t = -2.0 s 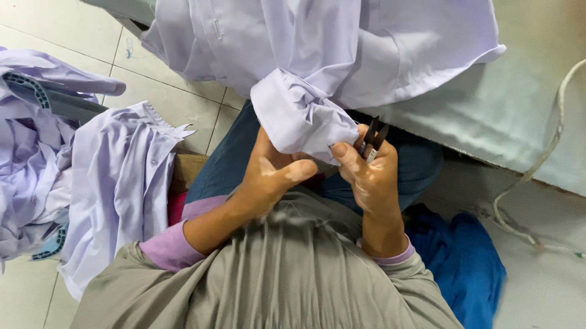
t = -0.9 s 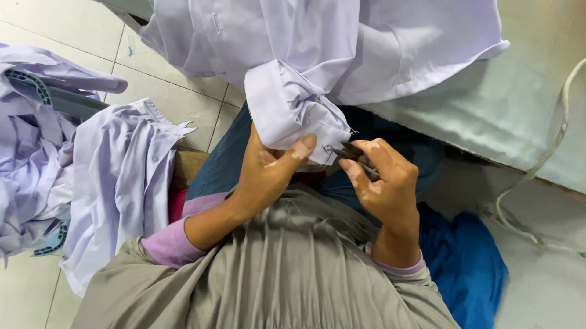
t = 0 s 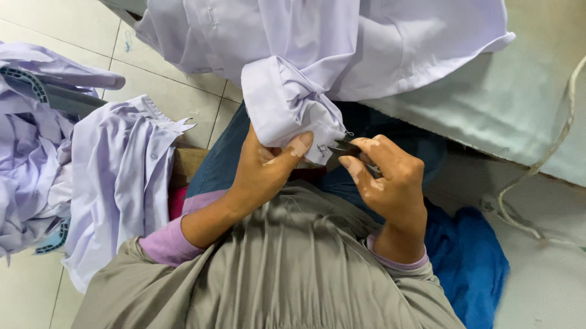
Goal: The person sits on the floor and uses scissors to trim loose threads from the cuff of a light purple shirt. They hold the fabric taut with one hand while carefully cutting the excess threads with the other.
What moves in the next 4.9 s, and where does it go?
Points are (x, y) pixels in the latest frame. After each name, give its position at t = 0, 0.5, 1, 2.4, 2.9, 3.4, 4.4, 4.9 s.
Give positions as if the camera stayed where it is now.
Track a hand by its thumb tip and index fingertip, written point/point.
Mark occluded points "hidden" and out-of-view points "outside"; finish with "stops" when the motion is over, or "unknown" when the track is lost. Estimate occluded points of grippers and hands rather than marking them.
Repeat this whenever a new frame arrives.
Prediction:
black thread snips: (355, 153) (357, 170) (369, 196) (358, 161) (356, 162) (373, 156) (378, 158) (366, 159)
left hand: (308, 138)/(292, 108) (314, 139)/(295, 104) (312, 150)/(297, 113) (317, 155)/(305, 116) (312, 153)/(305, 109) (320, 138)/(310, 111) (320, 148)/(318, 128) (323, 151)/(320, 126)
right hand: (340, 154)/(347, 145) (330, 181)/(347, 151) (349, 210)/(339, 207) (344, 161)/(352, 147) (327, 149)/(334, 143) (346, 147)/(346, 145) (357, 153)/(366, 144) (353, 154)/(357, 152)

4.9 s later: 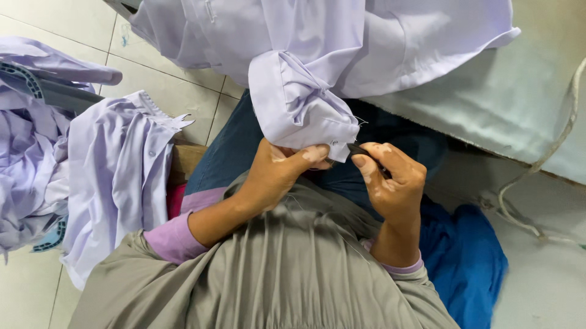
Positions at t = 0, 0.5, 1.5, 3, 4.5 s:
black thread snips: (368, 157) (388, 158) (375, 188) (361, 161) (395, 183)
left hand: (325, 149)/(322, 124) (327, 154)/(323, 125) (330, 140)/(321, 122) (322, 155)/(306, 114) (329, 144)/(314, 115)
right hand: (355, 153)/(359, 150) (364, 150)/(371, 145) (343, 199)/(341, 200) (333, 156)/(338, 154) (361, 173)/(363, 174)

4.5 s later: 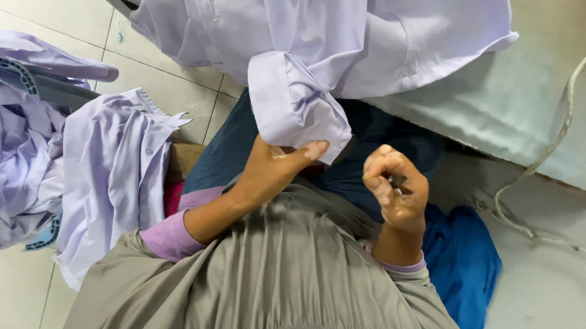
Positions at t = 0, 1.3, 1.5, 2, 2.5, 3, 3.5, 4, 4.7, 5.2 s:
black thread snips: (396, 184) (363, 160) (364, 160) (373, 160) (394, 147) (377, 134) (378, 138) (366, 139) (388, 144) (381, 157)
left hand: (330, 144)/(315, 115) (328, 150)/(316, 119) (331, 151)/(321, 121) (326, 151)/(321, 124) (318, 155)/(316, 124) (270, 148)/(252, 124) (321, 165)/(333, 159) (308, 147)/(311, 139) (334, 155)/(340, 139) (329, 135)/(336, 123)
right hand: (362, 174)/(363, 174) (351, 156)/(355, 150) (350, 157)/(355, 149) (342, 152)/(354, 140) (361, 140)/(360, 141) (348, 134)/(343, 142) (348, 138)/(337, 148) (335, 130)/(346, 119) (355, 135)/(347, 141) (339, 141)/(358, 123)

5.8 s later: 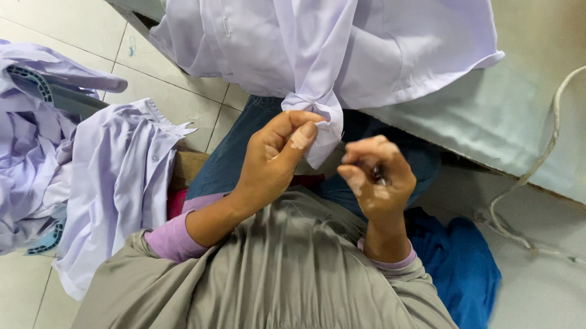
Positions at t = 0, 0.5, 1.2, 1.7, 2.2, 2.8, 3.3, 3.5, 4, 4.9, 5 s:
black thread snips: (376, 172) (360, 200) (358, 152) (361, 152) (375, 158) (368, 156) (373, 161) (365, 164) (405, 173) (357, 162) (356, 161)
left hand: (308, 126)/(320, 119) (304, 124)/(316, 115) (309, 127)/(319, 118) (327, 144)/(336, 133) (328, 145)/(339, 136) (323, 143)/(332, 134) (329, 147)/(337, 136) (330, 159)/(340, 143) (328, 154)/(338, 134) (328, 146)/(327, 130) (329, 150)/(329, 133)
right hand: (336, 163)/(346, 148) (325, 198)/(325, 201) (343, 144)/(347, 144) (340, 148)/(349, 145) (342, 150)/(360, 133) (349, 156)/(356, 150) (336, 163)/(358, 139) (327, 148)/(333, 145) (368, 168)/(360, 168) (339, 159)/(349, 154) (341, 158)/(346, 155)

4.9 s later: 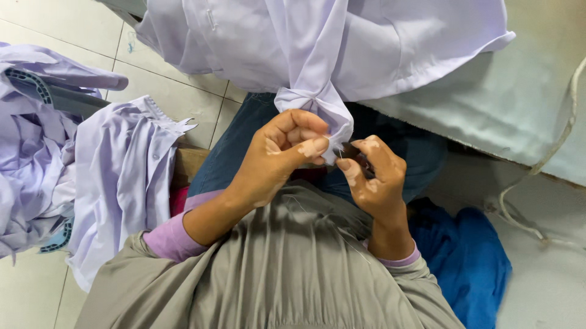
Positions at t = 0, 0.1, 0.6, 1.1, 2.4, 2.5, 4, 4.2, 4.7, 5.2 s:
black thread snips: (357, 157) (355, 156) (370, 156) (378, 148) (383, 163) (368, 159) (362, 154) (366, 160) (362, 164) (352, 160)
left hand: (325, 142)/(325, 125) (327, 146)/(326, 128) (334, 159)/(338, 139) (318, 145)/(327, 120) (318, 147)/(329, 125) (324, 151)/(333, 126) (326, 156)/(328, 127) (338, 164)/(342, 132) (303, 138)/(305, 119) (309, 149)/(313, 127)
right hand: (338, 154)/(349, 148) (339, 153)/(346, 150) (340, 141)/(343, 142) (361, 150)/(354, 140) (349, 156)/(351, 150) (335, 144)/(343, 129) (343, 150)/(351, 151) (333, 151)/(348, 136) (322, 154)/(337, 132) (317, 130)/(320, 124)

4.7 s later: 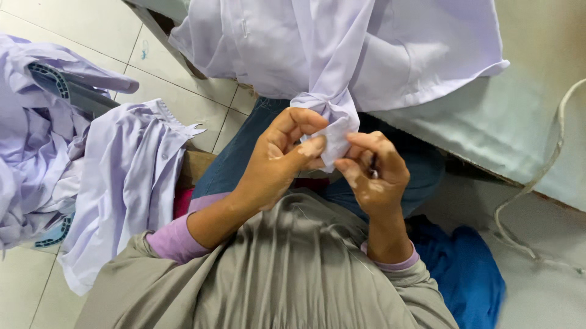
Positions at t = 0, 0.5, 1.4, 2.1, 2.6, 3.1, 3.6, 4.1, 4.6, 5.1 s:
light purple shirt: (331, 58) (330, 59) (334, 57) (334, 60) (345, 66) (344, 64) (344, 58) (345, 55) (342, 57) (339, 57)
black thread snips: (373, 167) (365, 162) (364, 147) (374, 140) (410, 134) (397, 149) (398, 150) (420, 158) (360, 160) (357, 149)
left hand: (321, 139)/(322, 123) (326, 150)/(330, 131) (329, 146)/(337, 128) (339, 161)/(346, 145) (288, 121)/(280, 100) (350, 157)/(352, 135) (333, 123)/(329, 134) (339, 134)/(339, 145) (339, 140)/(339, 147) (340, 141)/(342, 143)
right hand: (336, 157)/(351, 137) (334, 133)/(337, 127) (348, 140)/(356, 144) (362, 144)/(365, 146) (381, 134)/(378, 131) (372, 145)/(369, 138) (374, 148)/(374, 140) (447, 158)/(424, 128) (363, 149)/(343, 154) (364, 141)/(348, 156)

